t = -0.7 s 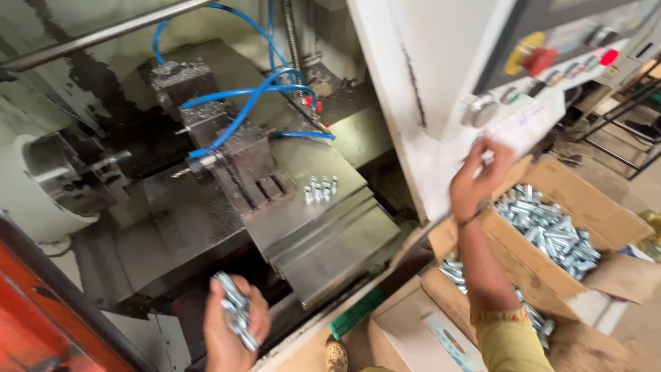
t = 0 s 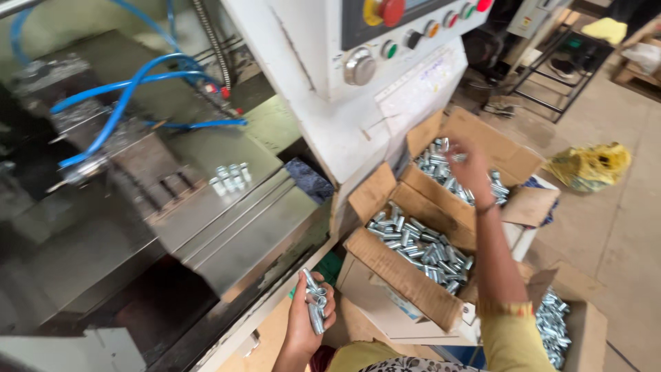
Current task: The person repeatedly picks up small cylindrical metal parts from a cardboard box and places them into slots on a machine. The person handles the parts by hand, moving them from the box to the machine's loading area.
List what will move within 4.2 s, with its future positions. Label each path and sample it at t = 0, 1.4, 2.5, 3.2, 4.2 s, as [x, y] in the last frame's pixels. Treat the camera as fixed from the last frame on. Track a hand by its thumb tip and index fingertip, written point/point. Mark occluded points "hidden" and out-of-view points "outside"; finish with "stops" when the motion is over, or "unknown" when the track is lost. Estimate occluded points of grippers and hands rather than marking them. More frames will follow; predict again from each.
bunch of small silver metal cylinders: [314, 301] [339, 311] outside outside [95, 239]
small silver metal cylinder: hidden hidden [247, 368] outside [46, 155]
small silver metal cylinder: outside outside outside outside [44, 167]
left hand: [299, 275]/[319, 280] [332, 283]/[353, 291] outside/[254, 370] outside/[252, 360] [98, 242]/[87, 239]
right hand: [441, 152]/[447, 134] [367, 289]/[364, 274] [270, 348]/[261, 342] [271, 354]/[263, 347] [65, 154]/[62, 151]

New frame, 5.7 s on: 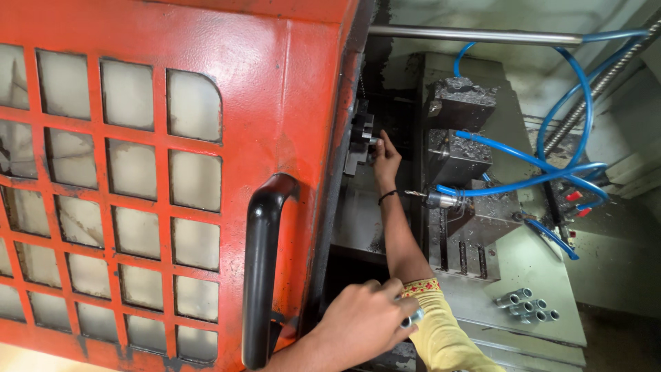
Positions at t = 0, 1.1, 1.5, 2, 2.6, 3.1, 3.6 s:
bunch of small silver metal cylinders: [411, 318] outside outside outside outside outside outside
small silver metal cylinder: [375, 142] [405, 159] stops
left hand: [412, 331]/[405, 310] outside outside outside outside outside outside
right hand: [377, 140]/[380, 130] outside outside outside outside outside outside

